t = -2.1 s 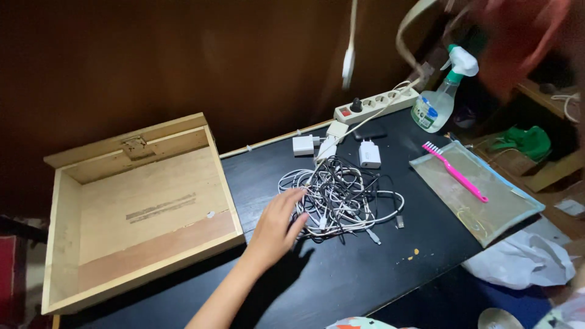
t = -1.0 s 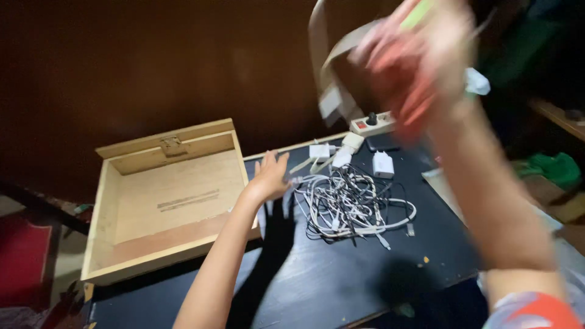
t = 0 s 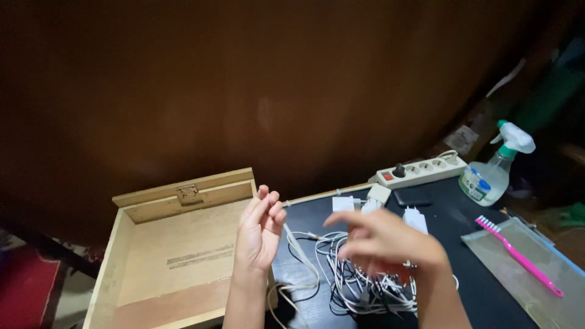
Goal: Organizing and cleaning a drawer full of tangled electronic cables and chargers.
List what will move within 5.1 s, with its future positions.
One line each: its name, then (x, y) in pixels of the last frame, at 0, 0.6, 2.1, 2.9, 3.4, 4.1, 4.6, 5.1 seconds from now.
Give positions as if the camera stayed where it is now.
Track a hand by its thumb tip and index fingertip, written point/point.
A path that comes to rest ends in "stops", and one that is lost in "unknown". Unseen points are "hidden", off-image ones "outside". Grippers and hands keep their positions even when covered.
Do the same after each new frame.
white USB cable: (297, 247) (311, 283) (297, 258) (308, 295) (302, 267) (270, 223) (298, 233) (310, 277)
red cloth with green trim: (384, 265) (347, 205) (315, 249) (316, 249) (322, 239) (330, 253) (328, 253) (322, 262)
left hand: (265, 196)/(268, 191) (335, 233)/(348, 235) (269, 203)/(282, 194) (288, 208)/(300, 199) (233, 197)/(246, 180) (210, 200)/(236, 203) (266, 205)/(287, 209) (290, 210)/(309, 215)
right hand: (338, 256)/(329, 240) (340, 188)/(331, 195) (302, 237)/(295, 228) (298, 233)/(291, 217) (310, 231)/(315, 236) (318, 251)/(314, 253) (310, 233)/(312, 247) (304, 238)/(290, 216)

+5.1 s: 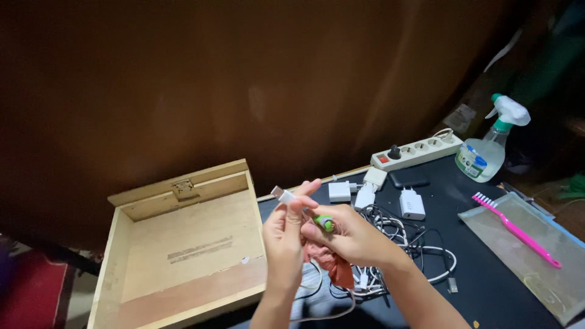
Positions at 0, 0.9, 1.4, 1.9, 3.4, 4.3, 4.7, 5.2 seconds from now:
white USB cable: (315, 270) (316, 273) (301, 201) (291, 212) (322, 214) (324, 223) (311, 211) (300, 205)
red cloth with green trim: (327, 253) (341, 243) (354, 237) (366, 249) (343, 247) (347, 231) (323, 253) (369, 241)
left hand: (292, 202)/(312, 206) (320, 213)/(320, 202) (280, 208)/(274, 205) (241, 203)/(243, 203) (303, 216)/(301, 214) (332, 226)/(328, 211) (306, 213)/(307, 213) (277, 209)/(282, 202)
right hand: (308, 230)/(292, 208) (323, 225)/(326, 224) (334, 223)/(340, 233) (345, 228)/(351, 237) (335, 230)/(326, 224) (341, 225)/(347, 214) (324, 224)/(307, 196) (343, 231)/(339, 236)

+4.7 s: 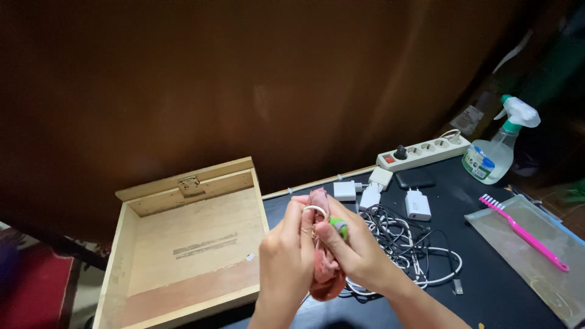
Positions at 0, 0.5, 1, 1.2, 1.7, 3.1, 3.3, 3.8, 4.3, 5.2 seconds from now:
white USB cable: (314, 209) (304, 204) (332, 216) (324, 218) (317, 215) (336, 218) (328, 222) (299, 206) (294, 216) (233, 250)
red cloth with green trim: (326, 251) (373, 240) (363, 239) (374, 242) (373, 249) (380, 234) (367, 206) (346, 227) (386, 202) (360, 212)
left hand: (309, 211)/(311, 211) (281, 207)/(286, 200) (320, 218)/(318, 212) (308, 217)/(305, 213) (286, 211)/(291, 209) (333, 224)/(332, 215) (324, 222)/(325, 209) (294, 214)/(290, 209) (303, 223)/(278, 191) (297, 208)/(312, 203)
right hand: (327, 223)/(311, 195) (346, 229)/(342, 234) (339, 221)/(344, 213) (347, 232)/(353, 223) (343, 233)/(348, 233) (354, 219)/(350, 211) (382, 197)/(369, 152) (343, 232)/(339, 221) (376, 198)/(366, 188) (352, 199)/(342, 205)

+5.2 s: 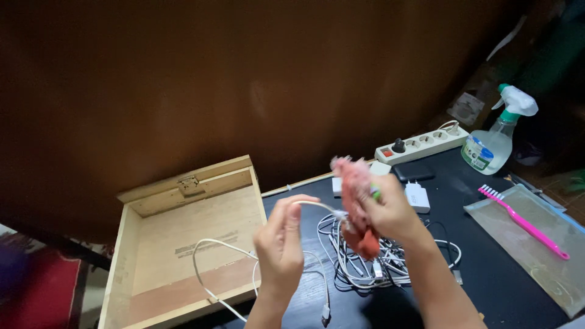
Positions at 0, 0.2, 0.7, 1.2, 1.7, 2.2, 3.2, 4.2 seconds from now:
white USB cable: (233, 248) (227, 250) (219, 252) (227, 238) (281, 247) (223, 265) (217, 270) (217, 265)
red cloth with green trim: (357, 206) (329, 216) (335, 213) (339, 231) (375, 219) (370, 233) stops
pink toothbrush: (523, 222) (523, 222) (523, 222) (523, 222) (523, 222) (493, 181) (333, 180) (338, 184)
left hand: (296, 204)/(310, 199) (285, 206)/(301, 200) (263, 201)/(282, 192) (322, 211)/(321, 200) (280, 197)/(281, 190) (282, 202)/(281, 194) (286, 204)/(283, 194) (292, 209)/(289, 197)
right hand: (350, 194)/(341, 199) (329, 204)/(320, 200) (340, 211)/(326, 198) (335, 232)/(338, 225) (387, 218)/(393, 188) (494, 199)/(501, 201) (341, 192)/(347, 189) (347, 191)/(353, 188)

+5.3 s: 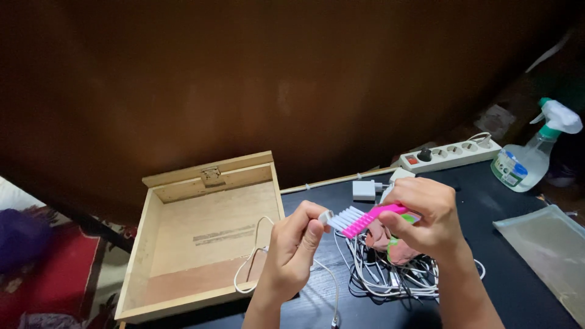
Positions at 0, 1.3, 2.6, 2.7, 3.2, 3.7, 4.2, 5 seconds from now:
pink toothbrush: (377, 213) (381, 232) (375, 222) (376, 204) (367, 195) (357, 186) (352, 186) (352, 185)
left hand: (319, 221)/(326, 228) (319, 240)/(324, 245) (323, 233)/(330, 251) (324, 233)/(331, 252) (327, 220)/(322, 212) (313, 195)/(310, 186) (309, 191)/(308, 179) (307, 191)/(309, 186)
right hand: (376, 216)/(387, 208) (388, 223)/(402, 212) (384, 227)/(393, 213) (382, 219)/(391, 210) (376, 202)/(385, 204) (359, 189)/(372, 189) (352, 194)/(370, 195) (354, 191)/(369, 193)

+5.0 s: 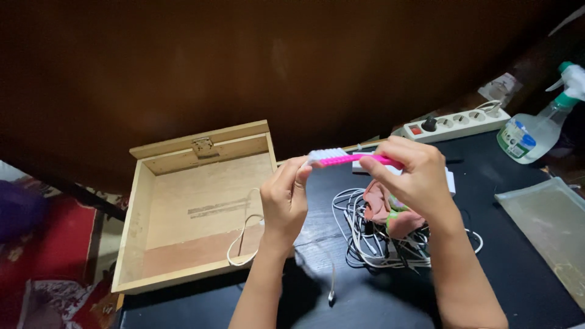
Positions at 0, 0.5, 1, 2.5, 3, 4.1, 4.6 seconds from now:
white USB cable: (239, 236) (242, 236) (237, 241) (270, 221) (258, 237) (309, 231) (313, 233)
pink toothbrush: (358, 158) (366, 161) (378, 131) (358, 158) (370, 157) (372, 179) (368, 165)
left hand: (308, 165)/(310, 160) (305, 170)/(312, 173) (309, 177)/(302, 172) (366, 258)/(356, 161) (330, 173)/(327, 152) (316, 176)/(314, 162) (323, 176)/(314, 156)
right hand: (358, 165)/(373, 167) (362, 168)/(378, 168) (372, 157)/(379, 161) (361, 179)/(358, 170) (400, 169)/(384, 189) (379, 176)/(385, 179) (379, 167)/(382, 167)

